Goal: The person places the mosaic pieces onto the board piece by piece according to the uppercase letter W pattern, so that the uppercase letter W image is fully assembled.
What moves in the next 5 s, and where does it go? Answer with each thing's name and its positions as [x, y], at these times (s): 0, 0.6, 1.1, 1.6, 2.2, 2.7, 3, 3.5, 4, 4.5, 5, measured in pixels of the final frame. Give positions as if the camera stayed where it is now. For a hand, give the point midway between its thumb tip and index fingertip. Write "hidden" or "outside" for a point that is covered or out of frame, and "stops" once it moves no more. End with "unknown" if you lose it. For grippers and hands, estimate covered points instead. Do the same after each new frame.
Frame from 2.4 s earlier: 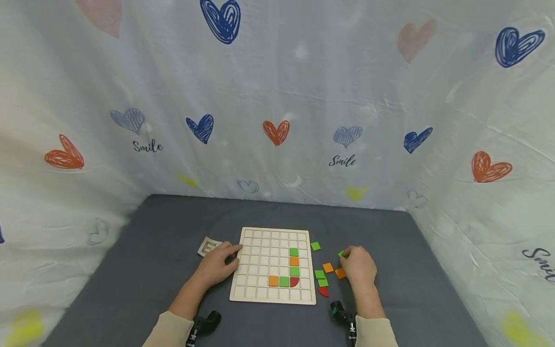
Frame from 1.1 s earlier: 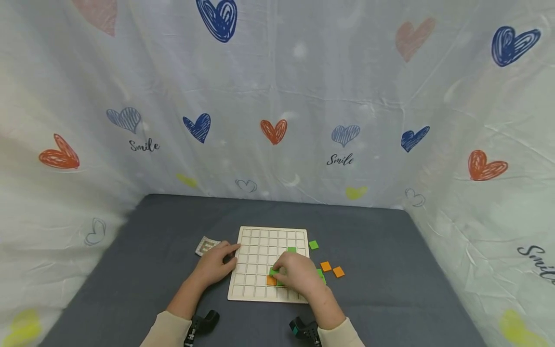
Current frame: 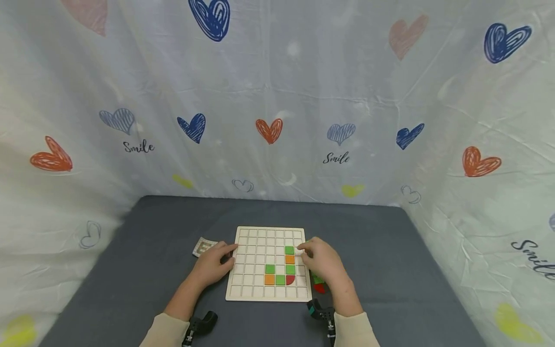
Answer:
orange square tile: [323, 265] [322, 265] [322, 251] [285, 248] [271, 260] stops
right hand: [297, 253] [323, 267] [321, 254] [285, 251] [271, 262] [267, 260] [272, 254] [305, 243] [310, 246] [309, 252] [307, 245]

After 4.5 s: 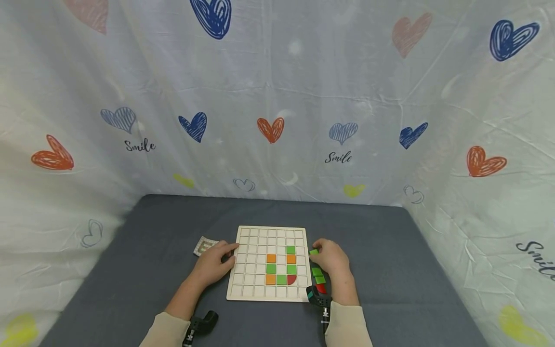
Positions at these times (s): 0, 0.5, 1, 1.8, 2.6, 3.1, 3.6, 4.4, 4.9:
green square tile: [314, 253] [311, 243] [284, 249] [258, 282] stops
red quarter-circle tile: [322, 288] [322, 288] [322, 288] [322, 288] [322, 288] [319, 287] [318, 287] [317, 286] [287, 249]
right hand: [310, 252] [308, 244] [280, 251] [258, 285] [257, 280] [314, 287] [317, 290] [316, 290] [287, 255]

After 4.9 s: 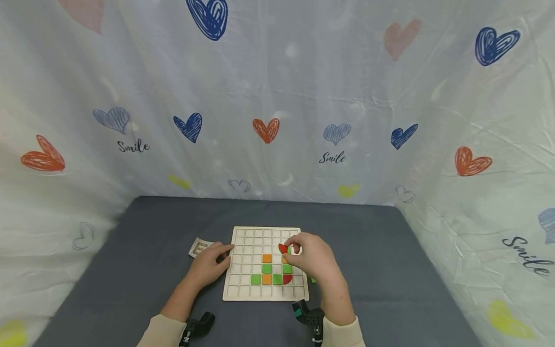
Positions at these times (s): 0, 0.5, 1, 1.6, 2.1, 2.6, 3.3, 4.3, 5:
red quarter-circle tile: [283, 249] [252, 266] [244, 279] stops
green square tile: [312, 270] [312, 270] [312, 270] [312, 270] [312, 269] [313, 269] [309, 253] [248, 264] [245, 267]
right hand: [283, 255] [252, 269] [244, 283] [246, 278] [293, 259] [312, 272] [308, 257] [249, 267] [245, 268]

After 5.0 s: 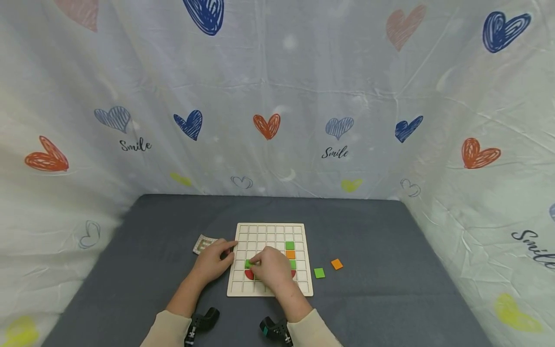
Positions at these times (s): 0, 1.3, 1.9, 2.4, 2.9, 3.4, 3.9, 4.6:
orange square tile: [336, 264] [336, 264] [336, 263] [336, 247] [311, 234] [269, 239] [251, 257] [249, 255]
right hand: [248, 265] [332, 249] [336, 269] [336, 251] [312, 238] [270, 242] [252, 260] [250, 258]

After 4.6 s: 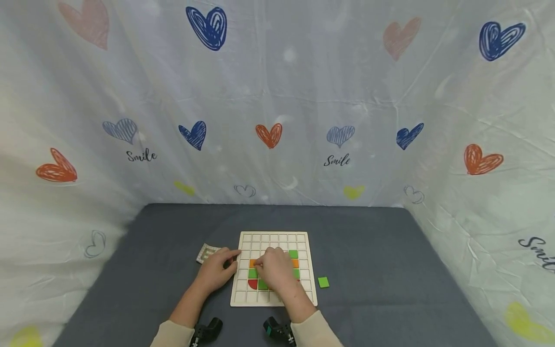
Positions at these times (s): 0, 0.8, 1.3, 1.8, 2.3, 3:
green square tile: [323, 282] [324, 282] [322, 283] [306, 267] [273, 248] [253, 255]
right hand: [253, 266] [325, 284] [325, 286] [311, 271] [276, 251] [258, 262]

